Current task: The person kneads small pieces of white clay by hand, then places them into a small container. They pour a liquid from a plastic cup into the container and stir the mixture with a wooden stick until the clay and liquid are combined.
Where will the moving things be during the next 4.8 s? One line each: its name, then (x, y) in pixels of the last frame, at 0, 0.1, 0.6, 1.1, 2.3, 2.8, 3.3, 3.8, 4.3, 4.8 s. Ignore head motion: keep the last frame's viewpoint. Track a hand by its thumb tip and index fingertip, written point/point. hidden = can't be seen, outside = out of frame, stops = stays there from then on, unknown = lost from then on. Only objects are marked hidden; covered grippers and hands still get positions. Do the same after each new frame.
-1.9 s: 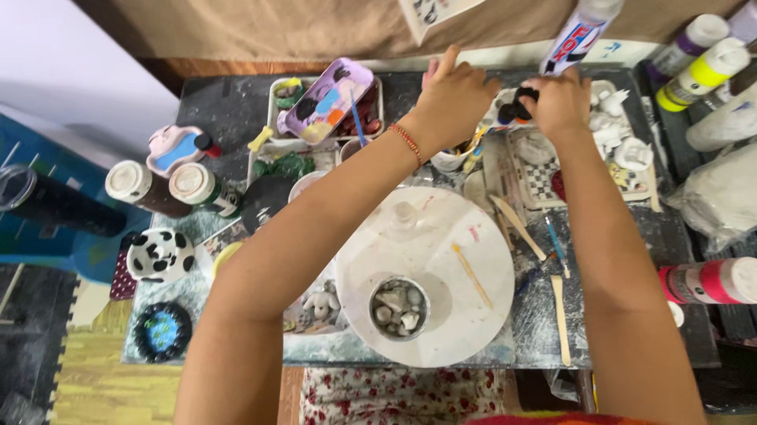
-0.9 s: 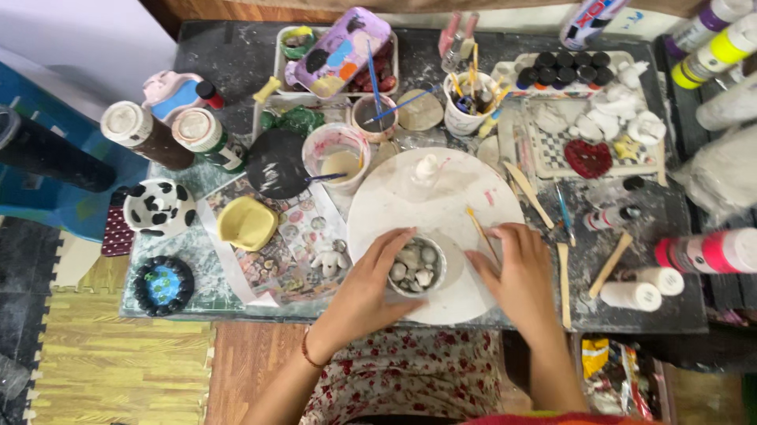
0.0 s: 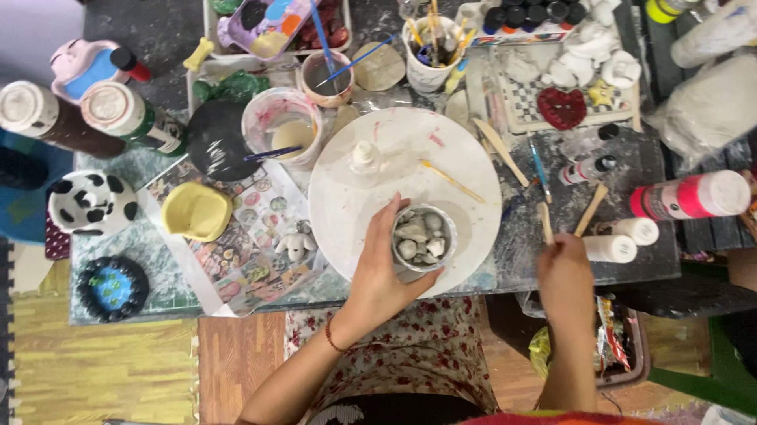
small round container of clay lumps: (422, 237) (421, 241) (416, 245) stops
wooden sculpting stick: (548, 235) (553, 239) (499, 247) (463, 274) (479, 270) (434, 258) (450, 262) (424, 271) (490, 274) (438, 263)
left hand: (440, 273)/(397, 194) (439, 272)/(393, 195) (424, 281)/(392, 194) (423, 288)/(402, 205) (423, 285)/(403, 211) (419, 288)/(403, 211) (423, 285)/(402, 211) (415, 289)/(399, 211) (421, 285)/(400, 210) (421, 286)/(400, 209)
right hand: (547, 248)/(556, 240) (553, 251)/(558, 243) (512, 265)/(517, 251) (477, 298)/(475, 288) (516, 267)/(503, 270) (428, 292)/(438, 270) (455, 255)/(462, 260) (432, 269)/(435, 272) (526, 281)/(516, 270) (442, 263)/(448, 266)

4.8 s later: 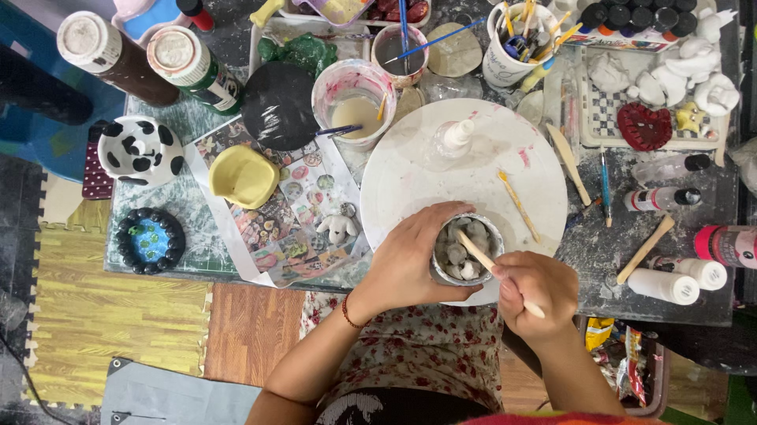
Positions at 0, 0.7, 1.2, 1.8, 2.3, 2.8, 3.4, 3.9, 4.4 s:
small round container of clay lumps: (466, 249) (470, 257) (471, 250) (476, 255) (494, 274) (573, 289) (590, 282) (578, 282) (580, 284)
wooden sculpting stick: (498, 272) (519, 261) (489, 275) (499, 280) (512, 295) (582, 308) (593, 287) (574, 290) (595, 304)
left hand: (471, 291)/(465, 207) (475, 301)/(466, 213) (470, 292)/(466, 211) (486, 295)/(466, 214) (507, 316)/(496, 232) (581, 327)/(580, 253) (558, 302)/(586, 249) (574, 315)/(578, 246) (581, 319)/(580, 246)
right hand: (503, 272)/(505, 275) (544, 239)/(530, 253) (487, 264)/(495, 277) (540, 307)/(517, 295) (571, 347)/(537, 334) (671, 371)/(617, 361) (650, 342)/(597, 338) (664, 338)/(605, 330) (698, 364)/(633, 353)

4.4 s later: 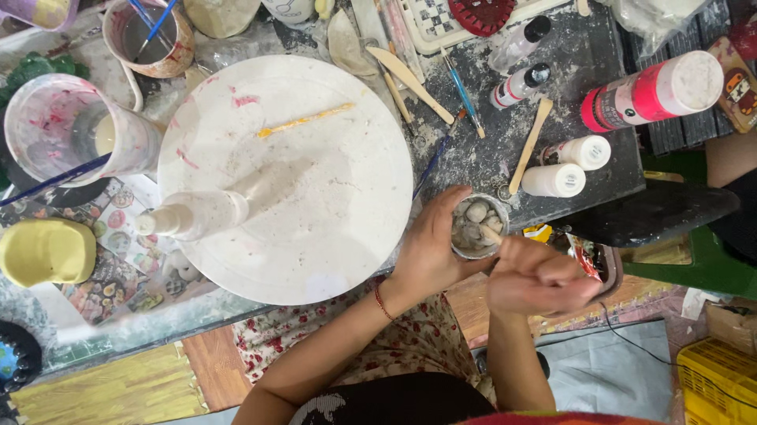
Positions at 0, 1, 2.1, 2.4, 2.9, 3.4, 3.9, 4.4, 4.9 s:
wooden sculpting stick: (499, 241) (493, 233) (526, 233) (527, 233) (519, 251) (537, 254) (541, 266) (515, 257) (525, 255)
right hand: (603, 280)/(547, 280) (528, 236)/(511, 243) (601, 234)/(544, 239) (559, 241)/(537, 232) (544, 279)/(534, 258) (553, 276)/(554, 265) (555, 287)/(572, 277) (516, 274)/(532, 261) (526, 261)/(539, 256)

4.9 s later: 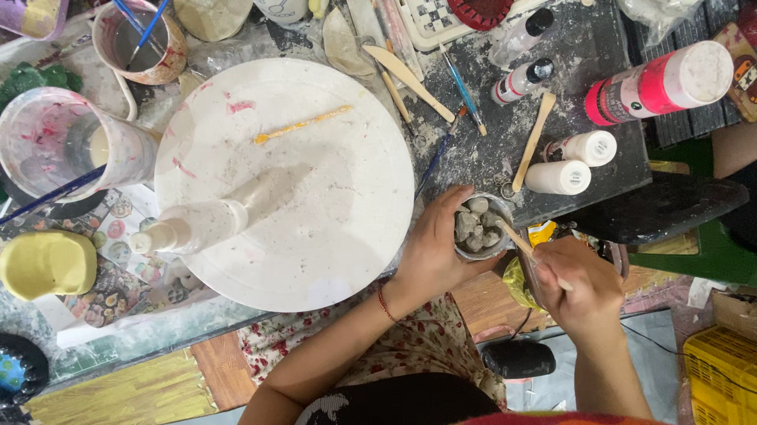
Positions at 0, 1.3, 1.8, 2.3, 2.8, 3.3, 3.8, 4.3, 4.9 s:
wooden sculpting stick: (530, 253) (530, 245) (505, 237) (537, 257) (537, 258) (525, 247) (510, 258) (539, 282) (556, 231)
right hand: (531, 259)/(544, 254) (532, 248)/(538, 259) (502, 274)/(515, 250) (553, 273)/(544, 265) (554, 278)/(554, 259) (536, 274)/(543, 257) (516, 282)/(527, 267) (543, 286)/(538, 283) (603, 224)/(581, 225)

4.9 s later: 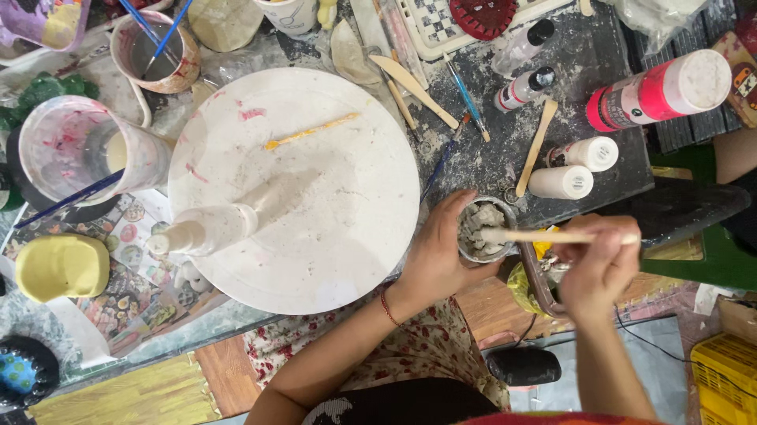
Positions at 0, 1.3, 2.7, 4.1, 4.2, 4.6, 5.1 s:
wooden sculpting stick: (558, 237) (538, 280) (488, 247) (524, 248) (535, 258) (505, 258) (504, 260)
right hand: (606, 231)/(583, 232) (547, 288)/(545, 280) (561, 264)/(530, 276) (644, 280)/(583, 286) (660, 287)/(594, 299) (618, 292)/(567, 298) (590, 320)/(539, 314)

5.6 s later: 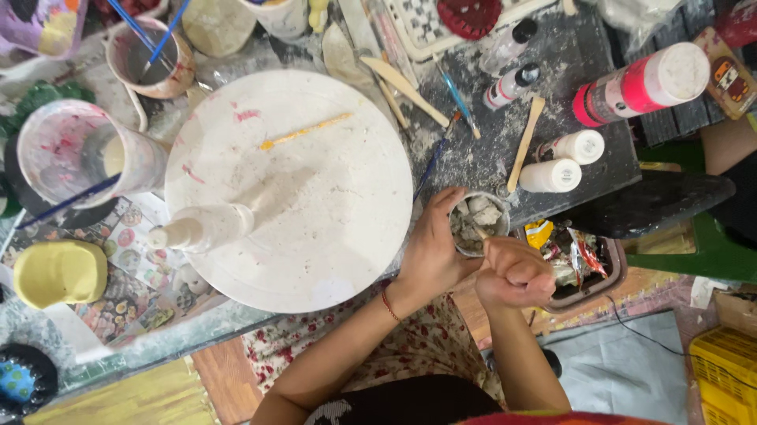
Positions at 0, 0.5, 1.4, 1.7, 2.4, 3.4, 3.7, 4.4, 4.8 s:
wooden sculpting stick: (485, 237) (500, 243) (497, 241) (498, 249) (487, 236) (484, 228) (498, 239) (487, 238) (471, 223)
right hand: (557, 278)/(521, 280) (592, 295)/(544, 285) (576, 305)/(535, 288) (567, 326)/(520, 300) (560, 302)/(516, 284) (555, 249)/(514, 259) (586, 271)/(541, 277) (570, 293)/(522, 291) (535, 245)/(510, 259)

